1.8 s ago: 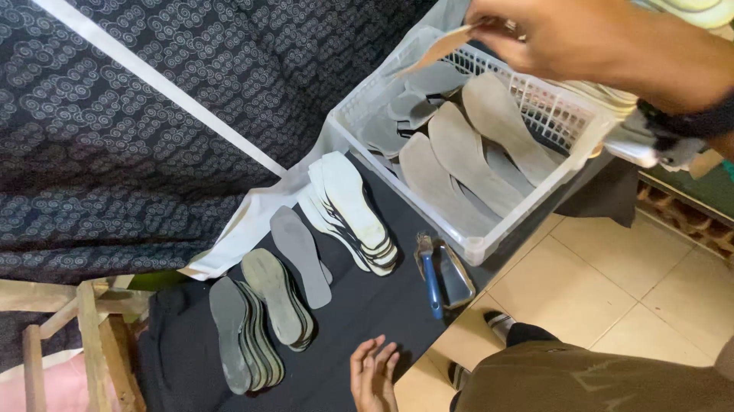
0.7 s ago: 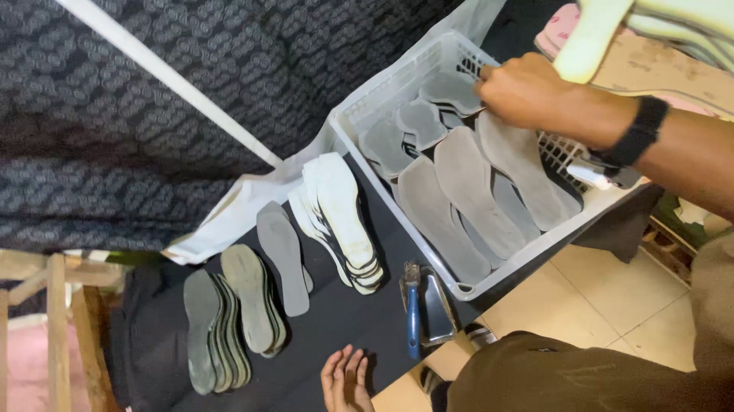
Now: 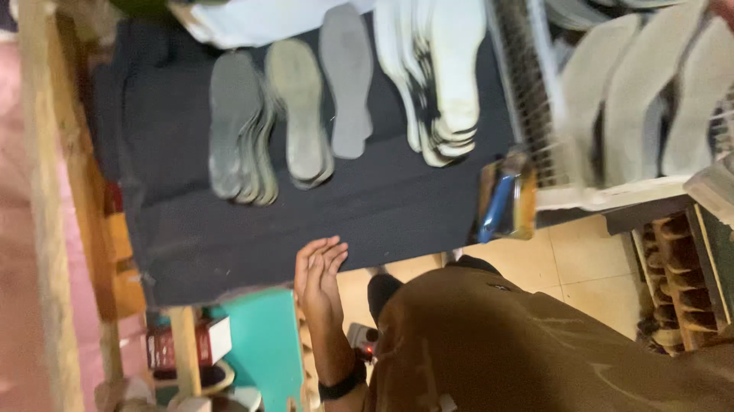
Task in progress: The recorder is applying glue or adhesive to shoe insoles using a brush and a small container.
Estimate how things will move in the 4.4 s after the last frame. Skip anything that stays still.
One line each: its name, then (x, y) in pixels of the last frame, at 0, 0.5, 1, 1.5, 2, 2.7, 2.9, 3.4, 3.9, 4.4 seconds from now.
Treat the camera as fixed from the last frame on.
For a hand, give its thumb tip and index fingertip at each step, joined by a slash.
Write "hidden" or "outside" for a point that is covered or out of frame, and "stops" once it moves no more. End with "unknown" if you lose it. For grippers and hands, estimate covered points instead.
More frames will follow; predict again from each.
plain grey insole: (347, 80) (347, 80) (346, 74) (345, 75) (341, 78) (343, 246) (369, 243) (375, 240) stops
blue-handled glue brush: (500, 198) (500, 198) (500, 198) (500, 198) (500, 198) (500, 198) (500, 198) (500, 198) (508, 203) (556, 236)
left hand: (319, 257)/(322, 242) (247, 264)/(254, 252) (227, 269)/(237, 257) (226, 266)/(237, 256) (249, 249)/(259, 239) (343, 236)/(365, 220) (358, 227)/(393, 228) (345, 243)/(389, 219) stops
right hand: (643, 31)/(634, 33) (338, 87)/(351, 78) (337, 109)/(369, 109) (329, 125)/(365, 119) (326, 132)/(367, 135) (401, 285)/(413, 254) (480, 274)/(494, 249) (500, 268)/(487, 239) (526, 247)/(519, 230) (575, 259)/(592, 251)

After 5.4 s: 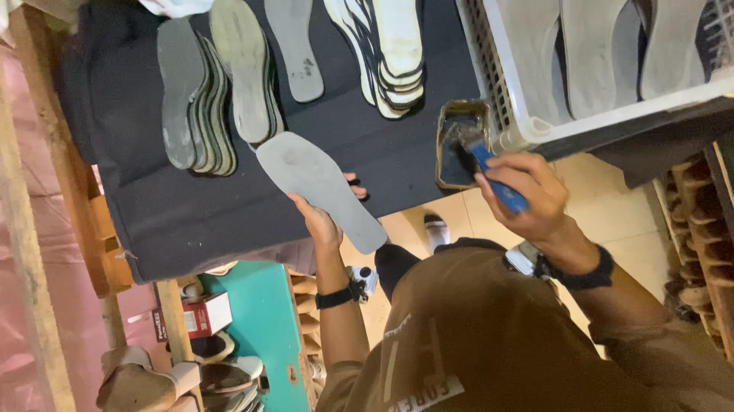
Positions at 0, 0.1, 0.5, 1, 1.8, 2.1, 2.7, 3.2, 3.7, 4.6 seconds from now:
plain grey insole: (321, 189) (319, 190) (322, 191) (330, 194) (346, 183) (338, 188) (347, 191) (340, 190) (348, 184) (355, 189)
blue-handled glue brush: (489, 169) (508, 184) (505, 174) (510, 170) (358, 170) (354, 198) (364, 155) (377, 174) (377, 226) (395, 159)
left hand: (286, 197)/(335, 170) (286, 198)/(334, 171) (281, 202)/(335, 174) (293, 191)/(346, 170) (316, 174)/(362, 166) (305, 175)/(349, 162) (316, 177)/(363, 173) (308, 177)/(356, 174) (315, 172)/(358, 168) (322, 175)/(370, 182)
right hand: (481, 180)/(495, 174) (489, 183)/(509, 178) (492, 181)/(507, 176) (493, 171)/(498, 163) (326, 199)/(318, 192) (323, 224)/(309, 216) (324, 189)/(313, 182) (340, 204)/(332, 195) (350, 247)/(341, 237) (360, 186)/(354, 177)

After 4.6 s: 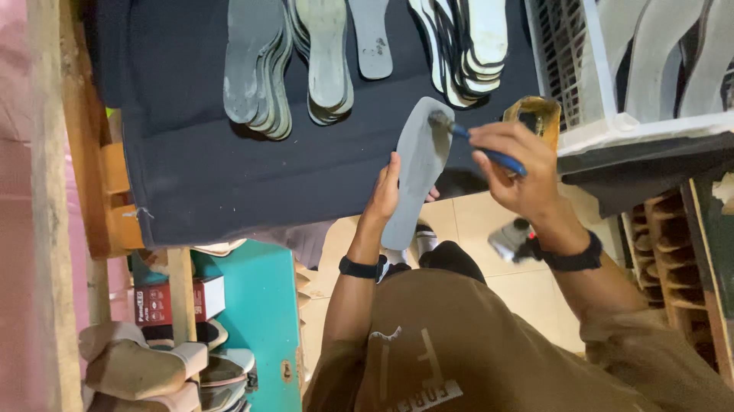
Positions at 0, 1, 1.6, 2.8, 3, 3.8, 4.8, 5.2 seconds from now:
plain grey insole: (417, 172) (413, 167) (411, 167) (402, 160) (397, 161) (394, 158) (408, 155) (409, 157)
blue-handled glue brush: (478, 143) (443, 181) (453, 162) (457, 170) (436, 201) (436, 245) (431, 211) (438, 217)
left hand: (390, 152)/(430, 168) (384, 147)/(427, 152) (384, 148)/(423, 152) (372, 145)/(417, 151) (364, 145)/(417, 152) (361, 146)/(414, 149) (375, 147)/(427, 151) (374, 148)/(427, 152)
right hand: (472, 157)/(473, 146) (443, 193)/(439, 181) (449, 174)/(452, 161) (442, 188)/(444, 174) (435, 215)/(434, 202) (437, 256)/(429, 242) (436, 222)/(433, 213) (439, 229)/(438, 223)

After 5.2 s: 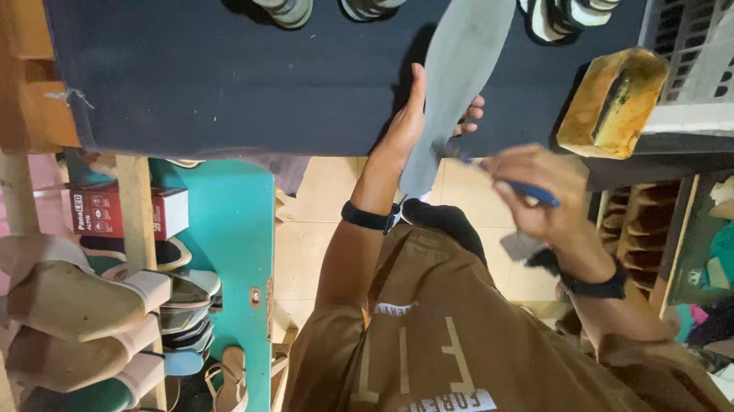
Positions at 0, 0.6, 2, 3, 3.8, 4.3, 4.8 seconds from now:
plain grey insole: (453, 86) (451, 85) (463, 86) (457, 106) (471, 116) (458, 120) (637, 169)
blue-handled glue brush: (497, 175) (472, 186) (670, 89) (603, 108) stops
left hand: (413, 65)/(474, 85) (411, 64)/(471, 85) (419, 56)/(475, 65) (413, 72)/(474, 78) (429, 78)/(482, 83) (422, 88)/(468, 91) (624, 138)/(639, 109)
right hand: (485, 188)/(489, 181) (472, 193)/(471, 186) (669, 99)/(695, 78) (623, 170)/(659, 151) (501, 195)/(499, 174) (535, 209)/(533, 174) (731, 248)/outside

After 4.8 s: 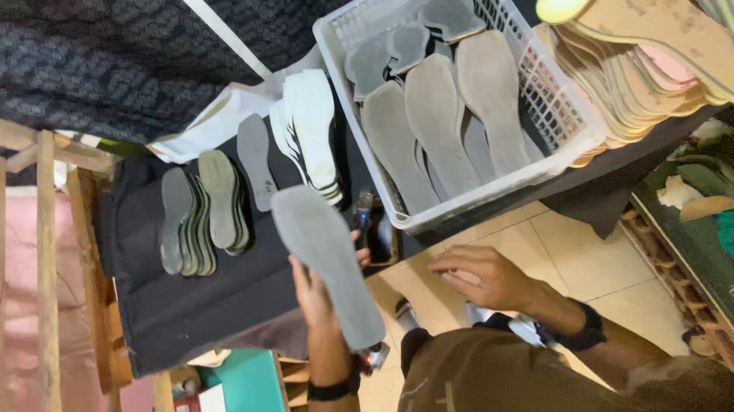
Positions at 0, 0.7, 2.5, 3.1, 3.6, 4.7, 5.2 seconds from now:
plain grey insole: (328, 265) (441, 238) (383, 102) (385, 139) stops
grey insole with dark heel marks: (257, 161) (257, 161) (257, 161) (257, 161) (257, 161) (257, 161) (234, 163)
left hand: (292, 260)/(330, 230) (399, 237)/(466, 222) (232, 315)/(278, 295) (211, 313)/(247, 297) (238, 301)/(260, 287) (166, 334)/(187, 320) (165, 338)/(185, 327)
right hand: (444, 281)/(434, 270) (507, 244)/(498, 220) (365, 34)/(365, 32) (369, 81)/(362, 67) (464, 136)/(453, 129) (194, 231)/(196, 231) (232, 200)/(251, 186)

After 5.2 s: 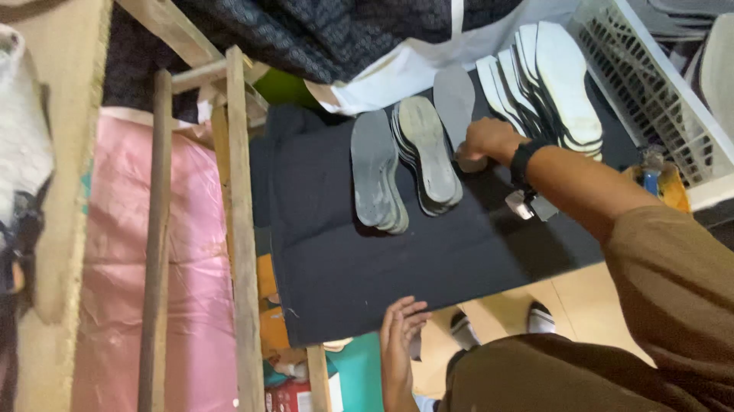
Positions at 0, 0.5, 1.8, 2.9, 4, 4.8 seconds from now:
grey insole with dark heel marks: (458, 112) (463, 111) (567, 222) (559, 227) (553, 217) (566, 214)
blue-handled glue brush: (650, 175) (650, 175) (650, 175) (691, 182) (701, 199) outside
left hand: (396, 310)/(412, 299) (409, 296)/(427, 287) (547, 224)/(572, 214) (542, 235)/(547, 216) (538, 233)/(554, 214) (546, 214)/(564, 202)
right hand: (457, 155)/(478, 142) (458, 155)/(480, 145) (692, 235)/(697, 204) (711, 202)/(721, 187) (714, 202)/(728, 191) outside

